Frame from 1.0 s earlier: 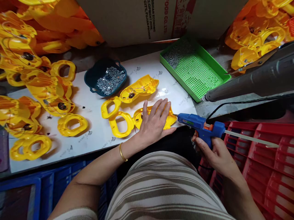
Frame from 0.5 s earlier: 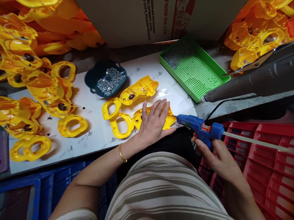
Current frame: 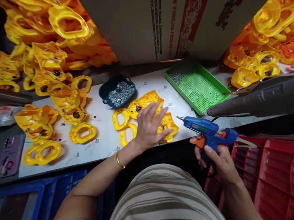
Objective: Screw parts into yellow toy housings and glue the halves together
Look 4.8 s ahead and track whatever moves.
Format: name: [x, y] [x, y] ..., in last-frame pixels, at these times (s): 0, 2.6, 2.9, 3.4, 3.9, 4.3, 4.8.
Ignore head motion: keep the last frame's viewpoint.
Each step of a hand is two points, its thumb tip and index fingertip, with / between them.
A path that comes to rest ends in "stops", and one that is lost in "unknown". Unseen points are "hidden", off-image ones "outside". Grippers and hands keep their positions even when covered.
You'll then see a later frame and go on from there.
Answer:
blue hot glue gun: [210, 132] hidden [201, 139] [269, 118] [246, 122] stops
yellow toy housing half: [154, 130] [154, 130] [154, 130] [154, 130] [152, 130] [147, 133] [147, 132]
left hand: [173, 129]/[166, 107] [167, 110]/[157, 90] [164, 109]/[155, 90] [164, 106]/[155, 88] [152, 135]/[143, 118] [152, 138]/[142, 123] [152, 139]/[143, 123]

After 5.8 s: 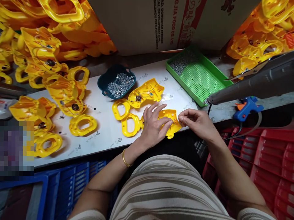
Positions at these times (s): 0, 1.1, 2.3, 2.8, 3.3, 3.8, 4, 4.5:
yellow toy housing half: [152, 123] [151, 123] [147, 134] [149, 131] stops
left hand: [169, 121]/[171, 121] [172, 123]/[171, 125] [170, 130]/[171, 118] [159, 120]/[158, 109] [129, 104]/[129, 102] [130, 105]/[130, 102] [140, 100]/[141, 99] [150, 95]/[149, 93]
right hand: [177, 118]/[178, 119] [180, 126]/[174, 118] [167, 127]/[164, 123] [170, 119]/[168, 114] [144, 97]/[145, 98] [152, 93]/[151, 95] [152, 94]/[154, 95] [154, 93]/[156, 95]

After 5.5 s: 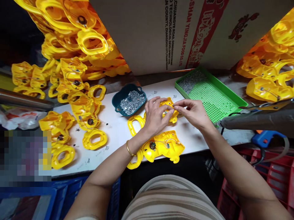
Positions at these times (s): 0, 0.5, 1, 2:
yellow toy housing half: [155, 115] [154, 115] [154, 116] [141, 133]
left hand: [171, 110]/[171, 110] [170, 108]/[169, 110] [171, 109]/[170, 112] [163, 117]/[163, 104]
right hand: [174, 107]/[173, 107] [176, 107]/[171, 104] [175, 110]/[169, 107] [162, 114]/[161, 114]

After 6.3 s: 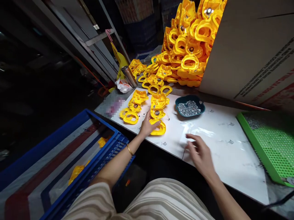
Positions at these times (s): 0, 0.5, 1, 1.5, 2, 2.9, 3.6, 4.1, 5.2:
yellow toy housing half: [158, 113] [207, 137] [225, 151] [228, 151] [230, 151] [235, 155] [242, 155] [243, 154] [233, 155]
yellow toy housing half: hidden [183, 133] [194, 135] [196, 134] stops
small round wired speaker: [157, 113] [205, 138] [223, 151] [225, 150] [230, 151] [233, 153] [244, 155] [244, 150] [245, 156]
small round wired speaker: hidden [185, 136] [195, 138] hidden hidden [198, 137] stops
left hand: [161, 121]/[153, 109] [184, 145]/[172, 126] [191, 143]/[186, 126] [217, 155]/[216, 147] [216, 156]/[216, 147] [230, 156]/[225, 150] [244, 163]/[243, 156] [245, 150]/[238, 148] [229, 147]/[243, 140]
right hand: [184, 140]/[184, 134] [210, 161]/[209, 153] [229, 173]/[233, 166] [231, 156]/[232, 154] [234, 155]/[233, 151] [241, 164]/[237, 162] [250, 155]/[248, 157] [245, 157]/[244, 151] [247, 160]/[247, 157]

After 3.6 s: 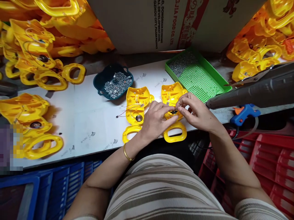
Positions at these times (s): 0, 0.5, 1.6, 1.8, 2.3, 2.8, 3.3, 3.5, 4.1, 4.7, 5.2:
small round wired speaker: [174, 111] [172, 107] [176, 110] [173, 112] [170, 113] [169, 112] stops
left hand: [177, 116]/[175, 110] [172, 107]/[170, 107] [166, 109]/[172, 96] [160, 104]/[167, 92] [162, 117]/[167, 106] [165, 116]/[167, 105] [166, 116]/[166, 102] [165, 115]/[165, 102] [165, 115]/[166, 101] [165, 114]/[162, 99] [173, 118]/[172, 119]
right hand: [178, 108]/[178, 110] [174, 112]/[173, 108] [178, 113]/[178, 109] [175, 115]/[174, 111] [172, 115]/[171, 111] [171, 114]/[171, 112] [170, 114]/[170, 111] [172, 114]/[169, 111] [173, 115]/[170, 113] [186, 122]/[184, 121] [176, 125]/[175, 124]

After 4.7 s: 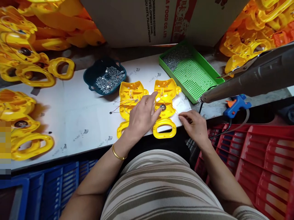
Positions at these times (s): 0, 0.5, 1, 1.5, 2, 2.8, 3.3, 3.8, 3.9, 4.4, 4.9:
yellow toy housing half: [129, 111] [129, 111] [129, 111] [129, 111] [129, 111] [129, 111] [129, 111] [132, 113] [134, 114] [132, 116] [130, 118]
small round wired speaker: [133, 114] [133, 114] [133, 114] [133, 114] [133, 114] [133, 114] [133, 114] [134, 115] [136, 116] [135, 117] [133, 123]
left hand: [159, 108]/[156, 94] [168, 111]/[167, 112] [167, 110]/[166, 112] [167, 107]/[166, 109] [161, 125]/[155, 123] [161, 125]/[157, 124] [164, 125]/[159, 124] [136, 130]/[128, 121] [138, 132]/[133, 124] [133, 131]/[132, 127] [129, 122]/[132, 122]
right hand: [181, 117]/[179, 115] [170, 119]/[170, 118] [181, 114]/[180, 102] [174, 112]/[171, 110] [167, 114]/[164, 114] [166, 115]/[164, 116] [170, 124]/[164, 115] [149, 121]/[143, 116] [139, 117]/[138, 114] [139, 117]/[138, 117] [136, 122]/[134, 119]

